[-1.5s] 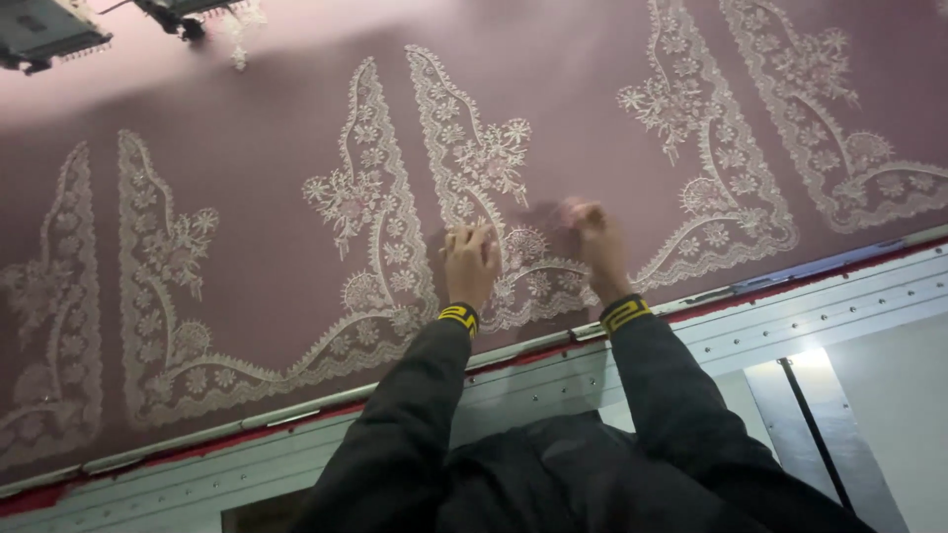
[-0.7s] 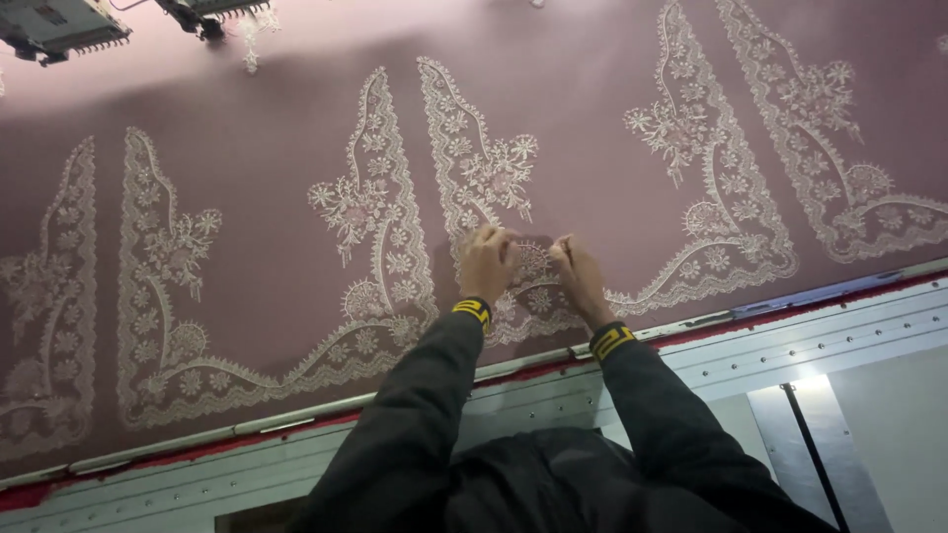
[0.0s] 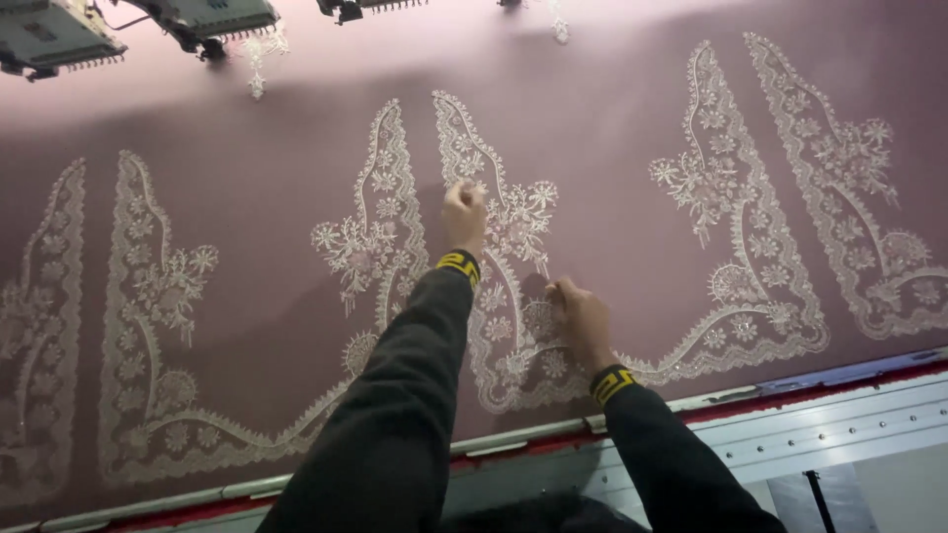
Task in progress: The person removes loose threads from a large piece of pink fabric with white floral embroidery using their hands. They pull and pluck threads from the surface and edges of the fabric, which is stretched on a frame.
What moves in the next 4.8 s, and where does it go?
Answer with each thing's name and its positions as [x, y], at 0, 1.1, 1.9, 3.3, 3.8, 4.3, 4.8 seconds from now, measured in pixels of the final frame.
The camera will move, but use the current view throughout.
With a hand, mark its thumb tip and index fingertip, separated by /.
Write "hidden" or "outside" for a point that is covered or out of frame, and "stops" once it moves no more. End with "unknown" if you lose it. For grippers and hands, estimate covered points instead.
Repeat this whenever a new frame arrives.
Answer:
bunch of thin loose threads: [554, 289] [509, 225] [512, 225] [480, 174] [492, 177] [499, 198] [511, 202]
left hand: [476, 188]/[473, 183] [463, 114]/[467, 130] [455, 108]/[466, 130] [454, 170]/[457, 166] [480, 184]/[486, 179] [478, 175]/[484, 187] [491, 181]/[490, 189]
right hand: [547, 290]/[555, 298] [509, 225]/[504, 237] [509, 223]/[504, 235] [487, 134]/[482, 146] [501, 135]/[493, 148] [500, 182]/[491, 193] [522, 189]/[507, 200]

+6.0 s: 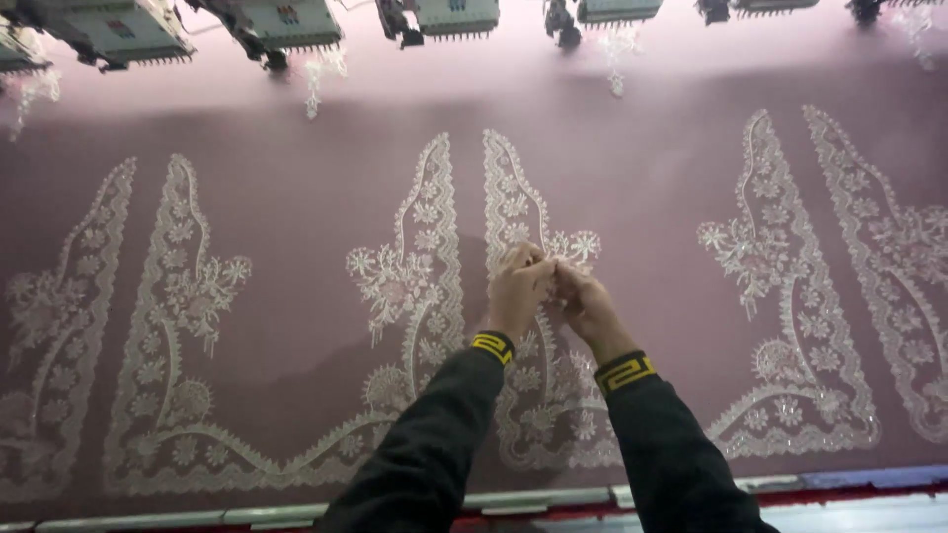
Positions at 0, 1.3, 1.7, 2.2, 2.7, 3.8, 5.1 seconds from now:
bunch of thin loose threads: [551, 269] [542, 225] [539, 220] [527, 176] [510, 168] [517, 164] [532, 187]
left hand: [552, 268]/[552, 270] [492, 116]/[517, 145] [522, 122]/[528, 155] [483, 135]/[492, 158] [481, 161]/[487, 171] [508, 189]/[508, 175] [508, 175]/[512, 175]
right hand: [555, 258]/[549, 267] [546, 208]/[541, 218] [545, 200]/[540, 210] [544, 155]/[539, 161] [513, 134]/[508, 145] [525, 130]/[521, 147] [538, 177]/[530, 195]

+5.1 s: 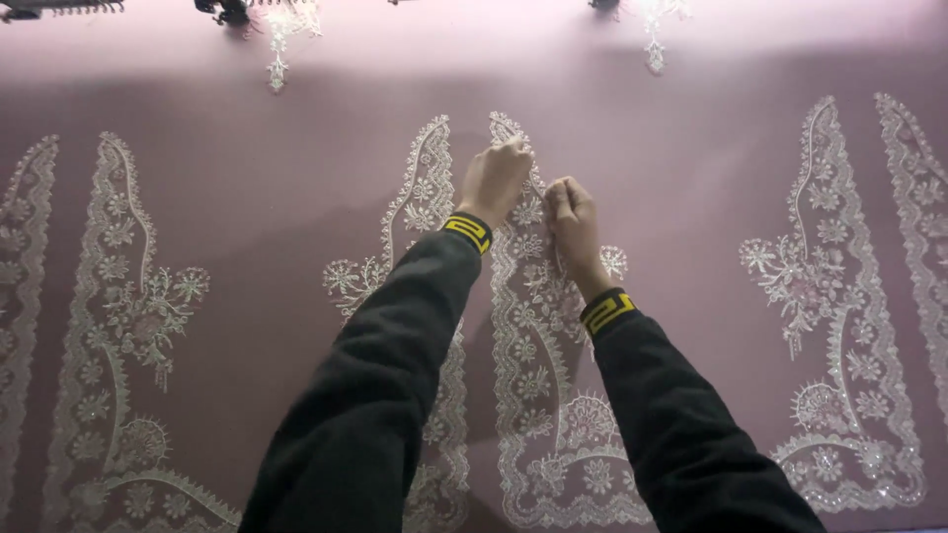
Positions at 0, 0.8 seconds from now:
right hand: [557, 182]/[546, 205] [563, 201]/[552, 218]

